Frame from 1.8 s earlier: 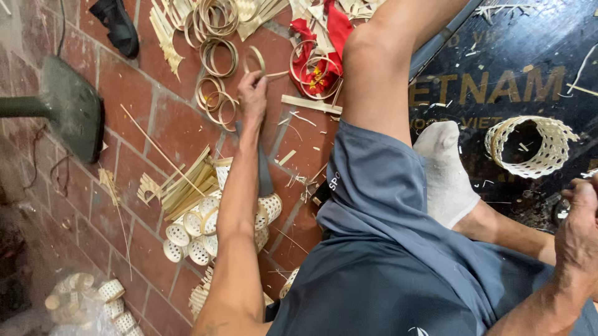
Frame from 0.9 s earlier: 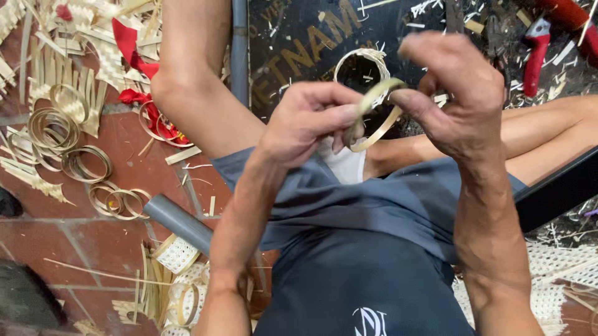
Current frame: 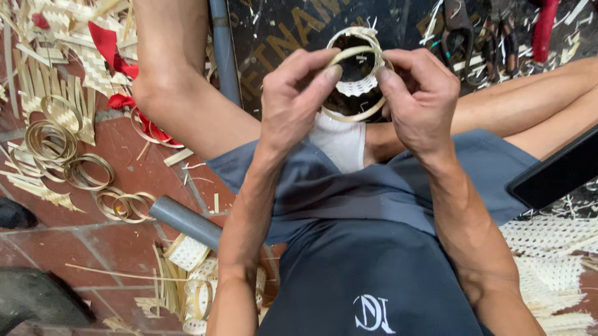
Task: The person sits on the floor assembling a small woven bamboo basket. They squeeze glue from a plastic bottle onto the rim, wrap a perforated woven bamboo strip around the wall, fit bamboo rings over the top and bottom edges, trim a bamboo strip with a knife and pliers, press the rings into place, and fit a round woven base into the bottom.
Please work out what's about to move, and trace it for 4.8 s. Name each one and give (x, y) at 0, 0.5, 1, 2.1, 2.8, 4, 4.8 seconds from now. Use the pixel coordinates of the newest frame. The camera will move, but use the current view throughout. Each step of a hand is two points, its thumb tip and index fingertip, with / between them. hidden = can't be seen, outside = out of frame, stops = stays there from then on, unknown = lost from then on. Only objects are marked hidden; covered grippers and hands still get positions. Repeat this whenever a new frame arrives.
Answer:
thin bamboo ring: (356, 84) (363, 92) (355, 52) (356, 56) (358, 60) hidden hidden
woven bamboo basket wall: (354, 61) (354, 61) (355, 59) (356, 63) (358, 66) (358, 75) (360, 74)
left hand: (341, 76)/(342, 54) (339, 97)/(332, 46) (328, 55)/(329, 32) (335, 48)/(340, 33) (339, 51)/(335, 29) (342, 47)/(342, 44) (346, 44)/(343, 44)
right hand: (386, 66)/(384, 59) (388, 63)/(392, 45) (376, 38)/(378, 26) (377, 28)/(381, 28) (392, 36)/(390, 30) (378, 43)/(376, 28) (373, 43)/(378, 39)

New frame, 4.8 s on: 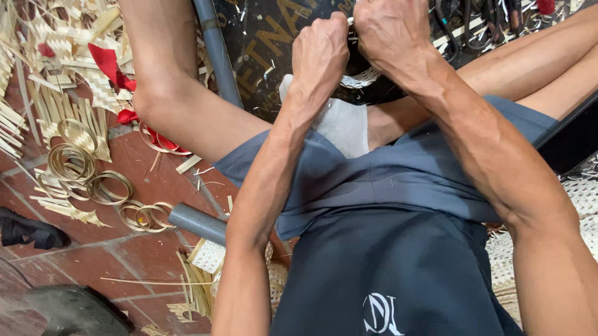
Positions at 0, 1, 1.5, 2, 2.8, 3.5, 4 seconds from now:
woven bamboo basket wall: (357, 56) (363, 52) (358, 53) (361, 53) (358, 57) (350, 36) (350, 34)
left hand: (338, 27)/(336, 28) (333, 34)/(334, 29) (331, 34)/(331, 35) (336, 31)/(333, 30) (338, 82)/(330, 49) (333, 73)/(326, 54) (335, 63)/(330, 50)
right hand: (366, 22)/(371, 17) (368, 69)/(393, 22) (367, 28)/(380, 23) (363, 44)/(373, 7) (379, 65)/(380, 35) (383, 54)/(385, 25) (382, 42)/(379, 22)

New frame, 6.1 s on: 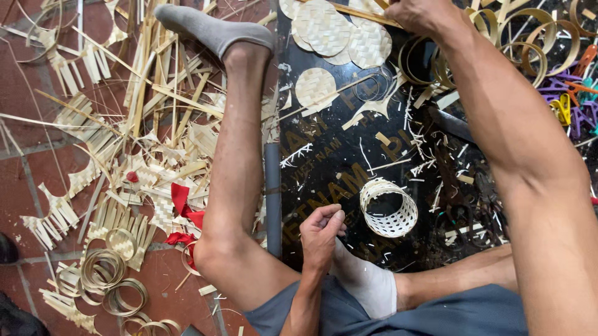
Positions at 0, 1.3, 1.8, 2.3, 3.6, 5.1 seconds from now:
long thin bamboo strip: hidden (366, 247) (341, 244) (356, 256) (287, 216) (372, 272)
knife with red wooden handle: (460, 129) (466, 204) (406, 294) (392, 296) (404, 131) outside
left hand: (339, 212)/(340, 206) (369, 246)/(365, 238) (373, 254)/(369, 255) (359, 251)/(365, 252) (267, 245)/(259, 240) (399, 292)/(403, 285)

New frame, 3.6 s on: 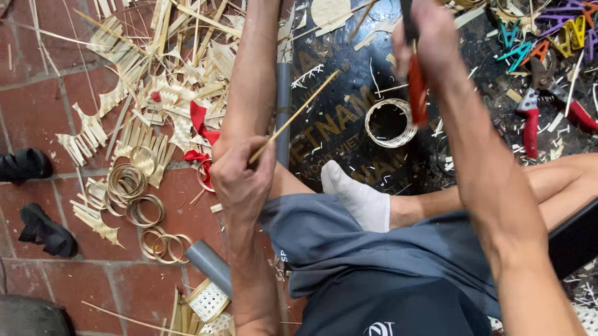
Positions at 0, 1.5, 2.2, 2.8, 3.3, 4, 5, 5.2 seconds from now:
long thin bamboo strip: (294, 116) (367, 174) hidden hidden (410, 147) (309, 142) (315, 143) (340, 156)
knife with red wooden handle: (414, 51) (430, 226) (442, 241) (384, 193) (462, 175) (523, 217) (431, 177) (473, 173)
left hand: (274, 142)/(267, 136) (390, 191)/(394, 184) (372, 161)/(374, 164) (358, 152)/(344, 120) (338, 143)/(352, 149) (292, 139)/(315, 156) (249, 119)/(256, 110) (256, 123)/(268, 115)
right hand: (409, 7)/(392, 31) (431, 216)/(409, 221) (384, 186)/(364, 155) (398, 171)/(374, 180) (485, 150)/(466, 159) (574, 122)/(542, 145) (414, 173)/(411, 181) (449, 176)/(441, 185)

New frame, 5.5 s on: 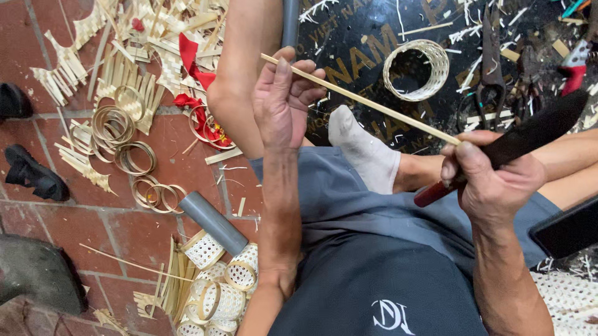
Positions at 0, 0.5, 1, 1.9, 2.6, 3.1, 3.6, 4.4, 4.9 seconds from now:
long thin bamboo strip: (360, 99) (344, 131) (383, 143) (360, 121) (386, 158) (307, 122) (311, 112) (529, 59) (522, 118)
knife with red wooden handle: (505, 147) (514, 160) (465, 208) (464, 218) (438, 207) (537, 222) (548, 153) (569, 11) (569, 11)
long gray plastic pipe: (291, 28) (291, 28) (291, 28) (291, 28) (291, 28) (291, 28) (291, 28) (287, 52) (414, 46)
left hand: (279, 68)/(290, 57) (419, 150)/(429, 133) (416, 170)/(428, 159) (420, 185)/(430, 169) (421, 186)/(403, 163) (259, 121)/(281, 112) (271, 41)/(272, 29) (299, 74)/(274, 55) (375, 106)/(381, 75)
right hand: (469, 144)/(464, 143) (460, 155)/(460, 145) (485, 218)/(426, 187) (486, 233)/(430, 221) (453, 205)/(420, 220) outside/(574, 147) unknown

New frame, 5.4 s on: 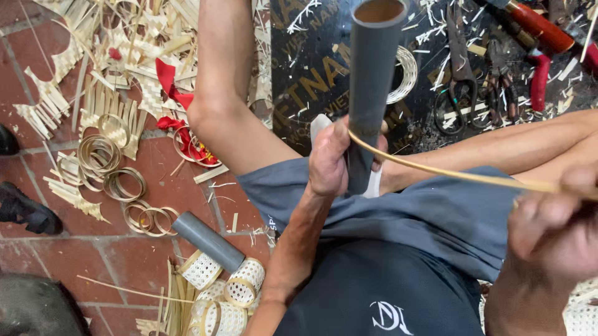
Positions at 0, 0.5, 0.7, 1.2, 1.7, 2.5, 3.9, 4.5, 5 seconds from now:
long thin bamboo strip: (458, 174) (407, 104) (380, 121) (383, 152) (366, 144) (362, 144) (269, 112) (251, 161) (221, 164)
long gray plastic pipe: (369, 98) (413, 153) (439, 172) (360, 109) (356, 151) (392, 121) (297, 46) stops
left hand: (337, 124)/(380, 128) (359, 169)/(387, 168) (372, 174)/(384, 171) (329, 137)/(362, 138) (359, 158)/(352, 131) (348, 136)/(375, 142) (252, 125)/(264, 115) (208, 198)/(228, 184) (191, 197)/(186, 164)
right hand: outside/(577, 202) (408, 21)/(403, 32) (325, 44)/(331, 61) (456, 175)/(457, 175) (360, 147)/(369, 132) (372, 148)/(396, 98) (284, 102)/(281, 80) (246, 131)/(235, 121) unknown

